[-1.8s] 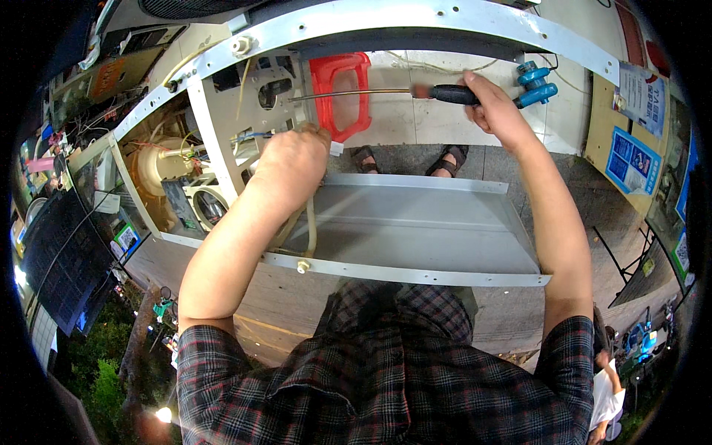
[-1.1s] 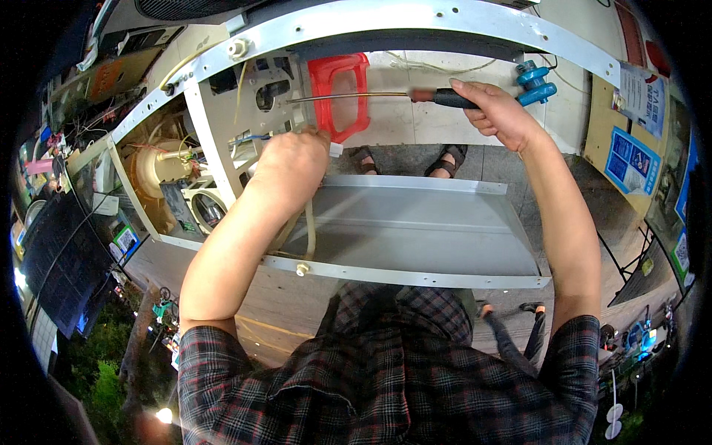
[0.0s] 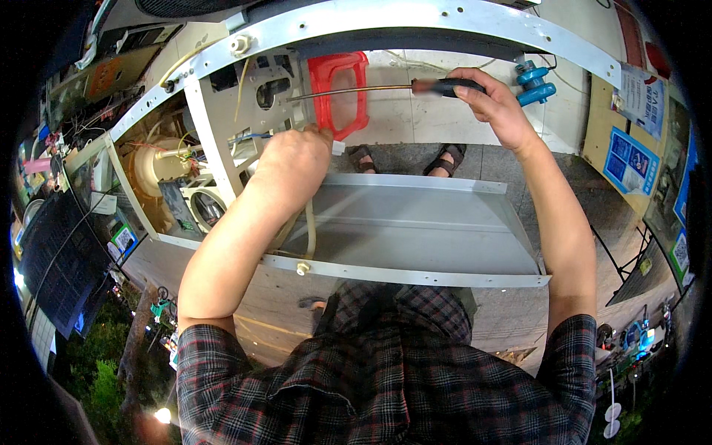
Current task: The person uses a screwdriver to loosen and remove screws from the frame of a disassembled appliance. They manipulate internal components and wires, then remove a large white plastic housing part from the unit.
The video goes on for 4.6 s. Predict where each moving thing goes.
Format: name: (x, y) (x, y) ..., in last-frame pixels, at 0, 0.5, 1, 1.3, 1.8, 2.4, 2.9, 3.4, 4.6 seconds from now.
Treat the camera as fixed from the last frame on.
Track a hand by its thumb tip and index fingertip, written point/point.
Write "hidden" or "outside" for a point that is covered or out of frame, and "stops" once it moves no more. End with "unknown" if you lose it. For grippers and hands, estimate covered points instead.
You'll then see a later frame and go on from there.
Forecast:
long screwdriver with black and red handle: (412, 87) (430, 84) (423, 102) (416, 103) (412, 100) (411, 105) (408, 107) (411, 105) (409, 93)
small white plastic box with wires: (336, 147) (337, 137) (304, 116) (303, 116) (304, 116) (307, 116) stops
left hand: (309, 152)/(312, 143) (337, 147)/(320, 129) (342, 140)/(309, 98) (339, 136)/(303, 101) (335, 132)/(301, 107) (335, 134)/(302, 116) (336, 134)/(302, 107) (336, 137)/(301, 109) (333, 137)/(302, 100)
right hand: (458, 93)/(450, 80) (481, 85)/(469, 82) (476, 105)/(467, 103) (471, 106)/(462, 101) (464, 118)/(460, 96) (457, 113)/(450, 108) (455, 119)/(447, 104) (455, 117)/(449, 104) (452, 102)/(450, 84)

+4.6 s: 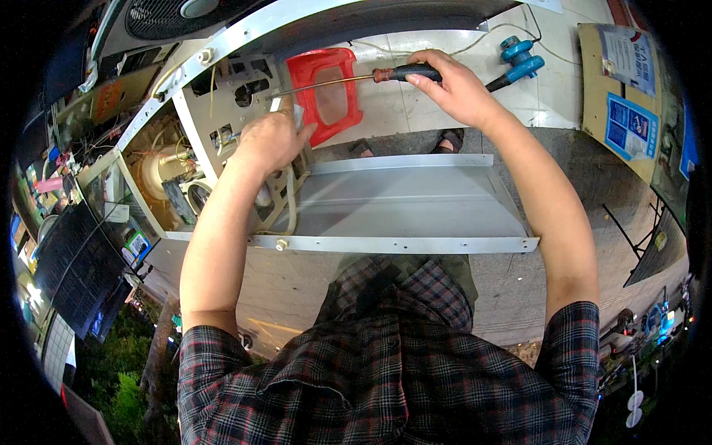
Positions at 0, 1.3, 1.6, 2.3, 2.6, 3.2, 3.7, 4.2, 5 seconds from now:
long screwdriver with black and red handle: (373, 76) (364, 53) (364, 51) (363, 39) (364, 34) (367, 36) (369, 38) (369, 45) (370, 45)
left hand: (311, 126)/(282, 98) (284, 67)/(297, 62) (279, 71)/(294, 63) (281, 67)/(294, 58) (200, 110)/(174, 107) (215, 107)/(192, 107) (258, 95)/(271, 85) (268, 73)/(271, 62) (268, 78)/(273, 68)
right hand: (414, 76)/(413, 61) (403, 56)/(401, 48) (404, 53)/(402, 46) (409, 25)/(410, 34) (410, 27)/(403, 30) (422, 26)/(417, 37) (427, 28)/(419, 35) (428, 29)/(423, 37) (437, 27)/(433, 41)

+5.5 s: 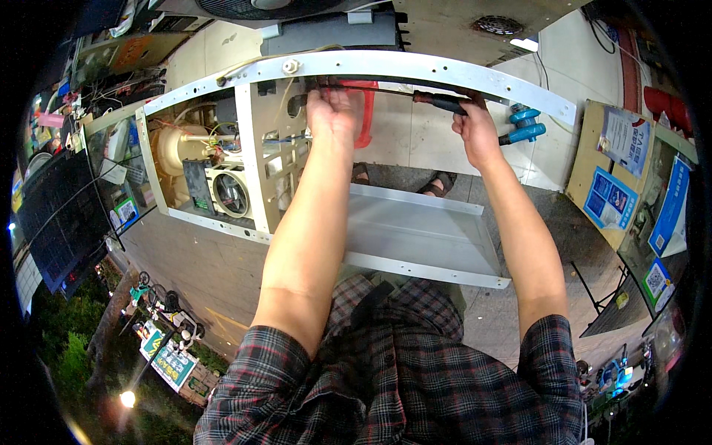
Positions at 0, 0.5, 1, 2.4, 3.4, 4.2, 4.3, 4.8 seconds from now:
long screwdriver with black and red handle: (414, 96) (419, 96) (499, 167) (421, 279) (158, 301) (99, 283) (99, 279) (103, 273)
left hand: (312, 87)/(320, 78) (316, 82)/(322, 77) (325, 122)/(335, 118) (267, 285)/(254, 269) (241, 292)/(239, 284) (135, 257)/(135, 251) (129, 258)/(128, 252) (154, 256)/(156, 251)
right hand: (465, 96)/(459, 98) (469, 101)/(463, 104) (544, 178)/(533, 180) (497, 330)/(478, 301) (160, 313)/(159, 301) (105, 309)/(97, 299) (108, 303)/(98, 293) (110, 292)/(105, 288)

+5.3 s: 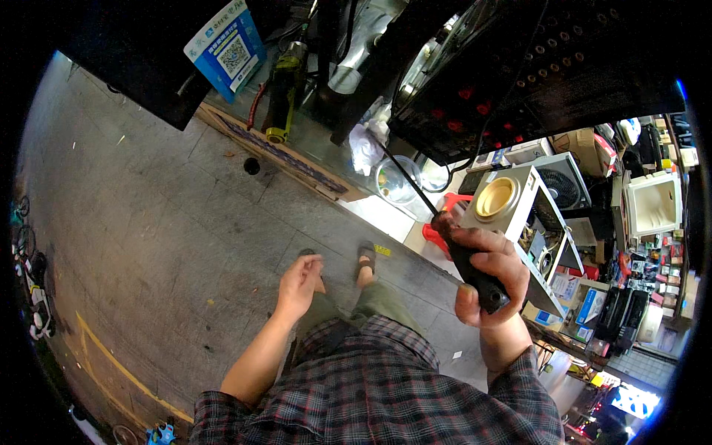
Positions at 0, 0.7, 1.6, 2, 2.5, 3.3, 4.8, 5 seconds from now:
long screwdriver with black and red handle: (438, 216) (492, 264) (538, 354) (544, 366) (570, 315) (558, 274) (543, 280) (543, 274)
left hand: (317, 265)/(320, 258) (334, 179)/(365, 165) (423, 295)/(426, 310) (508, 329)/(503, 338) (516, 310)/(511, 314) (560, 280)/(557, 284) (545, 265)/(542, 266) (544, 261)/(541, 262)
right hand: (453, 283)/(476, 258) (513, 387)/(546, 325) (568, 373)/(559, 357) (553, 386)/(553, 380) (581, 331)/(580, 327) (568, 279)/(563, 278) (551, 287)/(548, 284) (551, 281)/(548, 279)

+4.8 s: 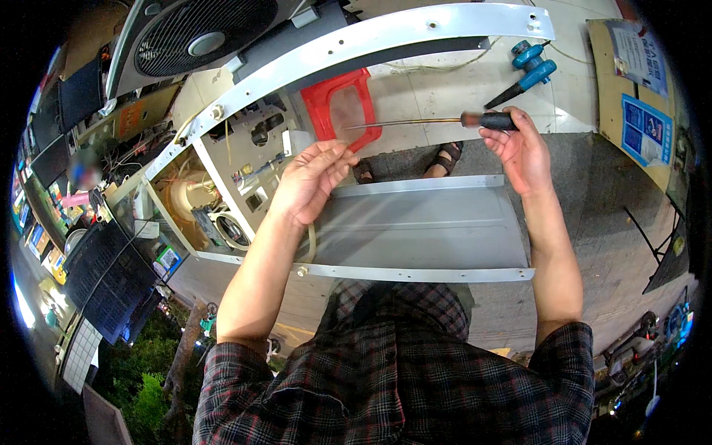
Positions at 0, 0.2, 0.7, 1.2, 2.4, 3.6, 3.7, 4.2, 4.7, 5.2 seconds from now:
long screwdriver with black and red handle: (458, 119) (436, 110) (442, 84) (436, 86) (389, 71) (377, 65) (377, 69) stops
left hand: (332, 147)/(341, 144) (318, 145)/(327, 141) (296, 112)/(304, 108) (303, 111)/(312, 110) (301, 100)/(307, 96) (297, 101)/(302, 93) (300, 99)/(307, 95) stops
right hand: (519, 114)/(504, 111) (496, 102)/(481, 100) (506, 72)/(492, 70) (509, 75)/(492, 75) (443, 57)/(429, 55) (429, 62)/(417, 53) (427, 62)/(421, 60) (427, 55)/(427, 65) (427, 65)/(432, 71) (427, 59)/(428, 56)

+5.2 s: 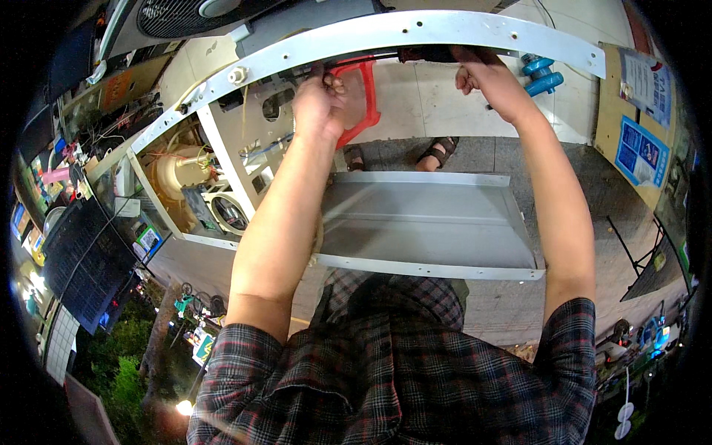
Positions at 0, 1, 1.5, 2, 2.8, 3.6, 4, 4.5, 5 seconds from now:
long screwdriver with black and red handle: (398, 53) (399, 56) (401, 59) (400, 55) (397, 56) (397, 55) (489, 118) (420, 74) (402, 72)
left hand: (317, 70)/(324, 69) (315, 90)/(333, 89) (235, 124)/(228, 131) (232, 126)/(228, 129) (232, 125)/(228, 132) (233, 124)/(229, 131) (234, 190)/(245, 152) (317, 96)/(326, 91) (300, 75)/(303, 83)
right hand: (458, 55)/(456, 52) (454, 58)/(454, 69) (454, 56)/(453, 60) (453, 60)/(450, 54) (448, 53)/(446, 48) (447, 55)/(444, 57) (548, 128)/(535, 122) (485, 80)/(469, 80) (458, 67)/(448, 69)

